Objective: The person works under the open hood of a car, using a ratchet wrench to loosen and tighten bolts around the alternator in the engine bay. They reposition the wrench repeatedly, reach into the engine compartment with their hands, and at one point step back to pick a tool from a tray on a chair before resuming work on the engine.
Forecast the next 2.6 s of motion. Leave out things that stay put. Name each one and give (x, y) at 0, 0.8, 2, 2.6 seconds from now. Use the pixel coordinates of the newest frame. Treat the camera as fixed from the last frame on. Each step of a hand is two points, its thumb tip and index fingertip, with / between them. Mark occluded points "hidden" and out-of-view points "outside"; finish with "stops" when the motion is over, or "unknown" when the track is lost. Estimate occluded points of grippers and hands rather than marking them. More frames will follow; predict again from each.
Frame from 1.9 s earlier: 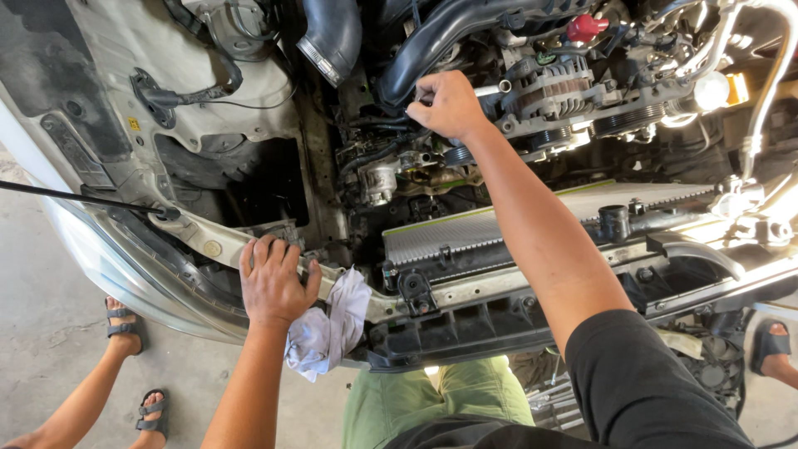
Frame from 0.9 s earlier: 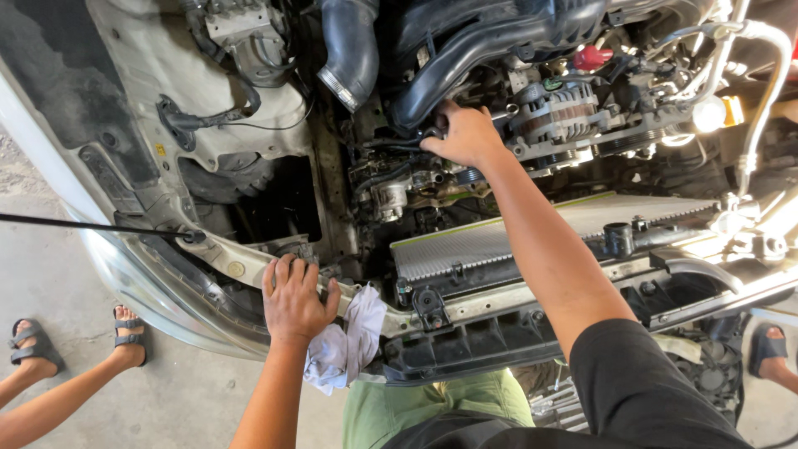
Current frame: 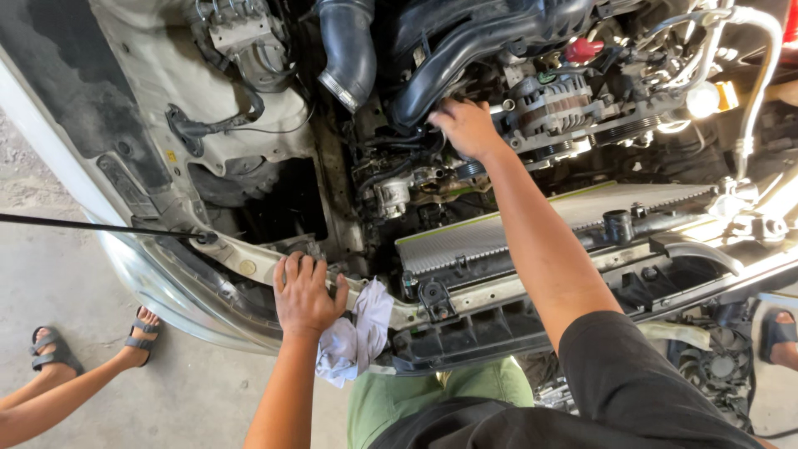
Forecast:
right hand: (433, 116)/(435, 113) (418, 111)/(420, 119) (417, 113)/(418, 110) (405, 120)/(411, 114)

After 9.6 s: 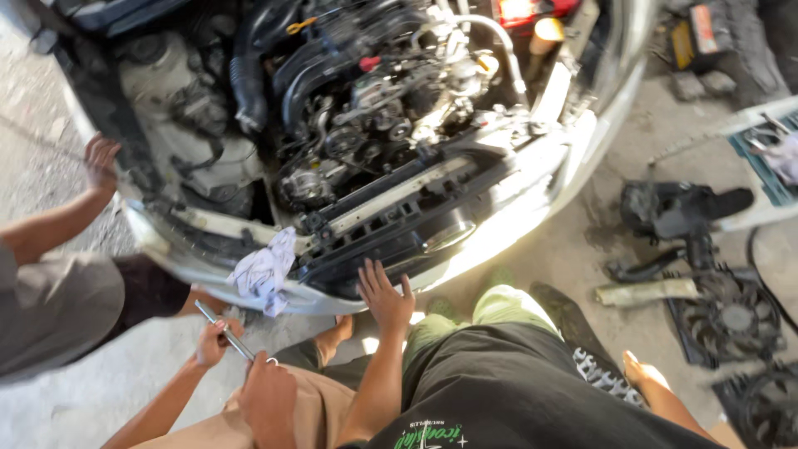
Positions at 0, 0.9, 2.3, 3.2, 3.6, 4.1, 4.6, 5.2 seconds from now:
silver combination wrench: hidden (738, 416) (795, 258) (782, 218) (786, 216) (772, 242) (770, 225) (754, 226)
left hand: (402, 279)/(374, 263) (540, 217)/(526, 196) (638, 110)/(626, 113) (636, 106)/(616, 109) (639, 102)/(617, 107) (639, 107)/(614, 110) (640, 110)/(619, 113) (641, 114)/(619, 116)
right hand: (614, 332)/(614, 362) (747, 353)/(724, 368) (783, 237)/(770, 252) (769, 200)/(758, 219) (774, 200)/(764, 217) (759, 221)/(755, 244) (758, 210)/(748, 228) (743, 210)/(730, 228)

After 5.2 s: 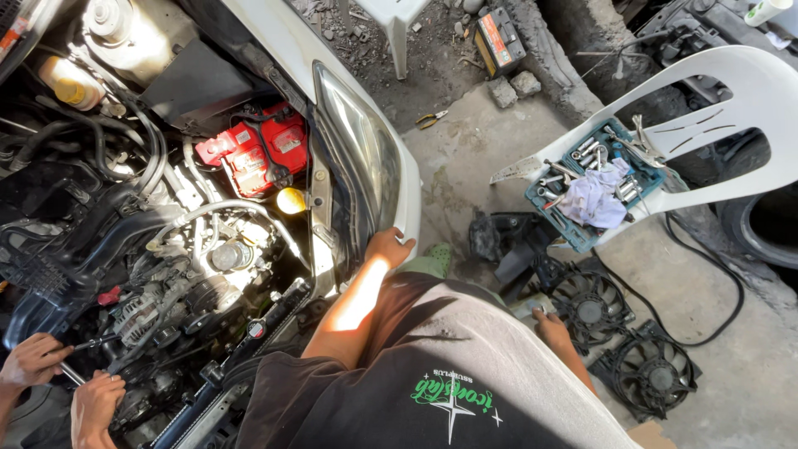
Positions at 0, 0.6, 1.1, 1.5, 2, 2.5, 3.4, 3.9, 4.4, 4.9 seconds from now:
silver combination wrench: (542, 312) (543, 306) (496, 207) (477, 218) (481, 226) (468, 229) (470, 243) (484, 213) (494, 217) (503, 220)
left hand: (416, 239)/(403, 235) (419, 238)/(406, 235) (484, 227)/(479, 214) (449, 203)/(454, 202) (445, 204)/(458, 210) (431, 212)/(444, 214) (447, 227)/(450, 229) (476, 233)/(481, 237) (477, 229)/(485, 242) (476, 226)/(475, 237)
right hand: (530, 301)/(528, 311) (528, 292)/(526, 303) (523, 194)/(511, 195) (515, 226)/(510, 229) (524, 229)/(513, 239) (509, 235)/(496, 236) (509, 241)/(496, 241) (499, 227)/(496, 203) (487, 239)/(480, 224) (507, 224)/(502, 216)

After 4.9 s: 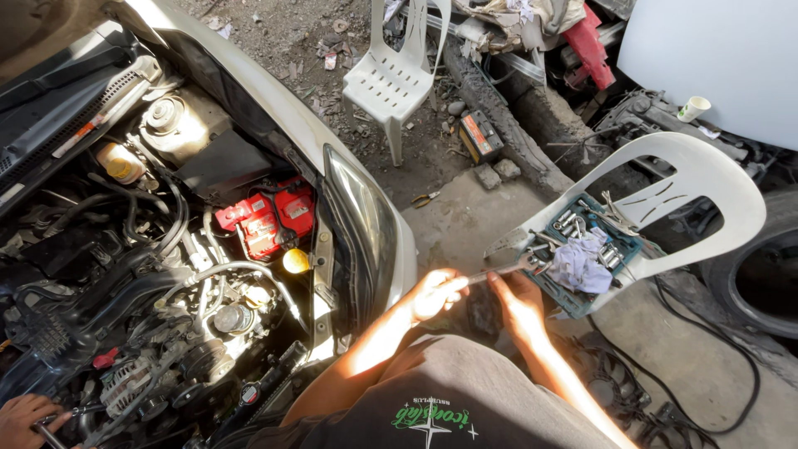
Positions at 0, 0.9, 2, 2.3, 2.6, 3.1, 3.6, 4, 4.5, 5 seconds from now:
right hand: (492, 277)/(487, 271) (491, 285)/(484, 282) (484, 285)/(476, 278) stops

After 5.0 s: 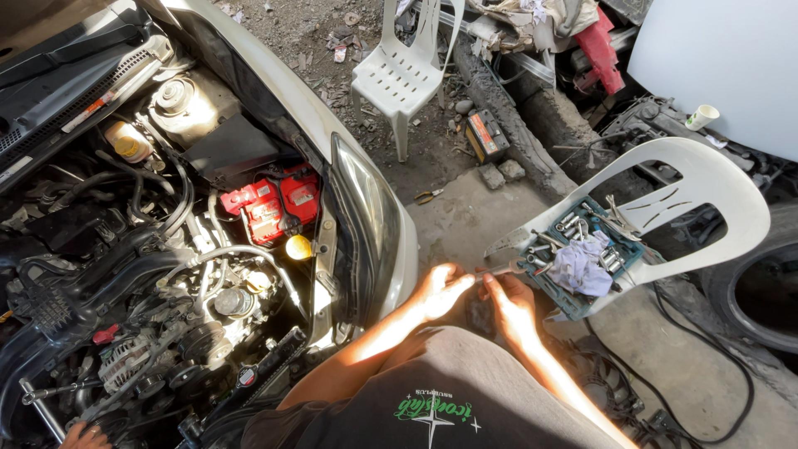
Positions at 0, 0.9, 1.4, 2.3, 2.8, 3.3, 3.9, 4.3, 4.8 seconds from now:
silver combination wrench: (490, 273) (487, 278) (480, 292) (466, 300) (468, 291) (460, 294) (467, 298) (461, 297) (460, 293)
left hand: (471, 279)/(467, 284) (469, 284)/(465, 288) (460, 300)/(458, 305) (450, 310)/(445, 316) (451, 302)/(446, 307) (444, 305)/(440, 307) (450, 309)/(445, 312) (444, 305)/(440, 312) (442, 303)/(440, 310)
right hand: (488, 280)/(480, 271) (485, 284)/(477, 279) (478, 299)/(469, 296) (466, 306)/(458, 306) (466, 298)/(458, 296) (459, 301)/(451, 300) (465, 305)/(457, 303) (459, 302)/(452, 302) (457, 300)/(451, 301)

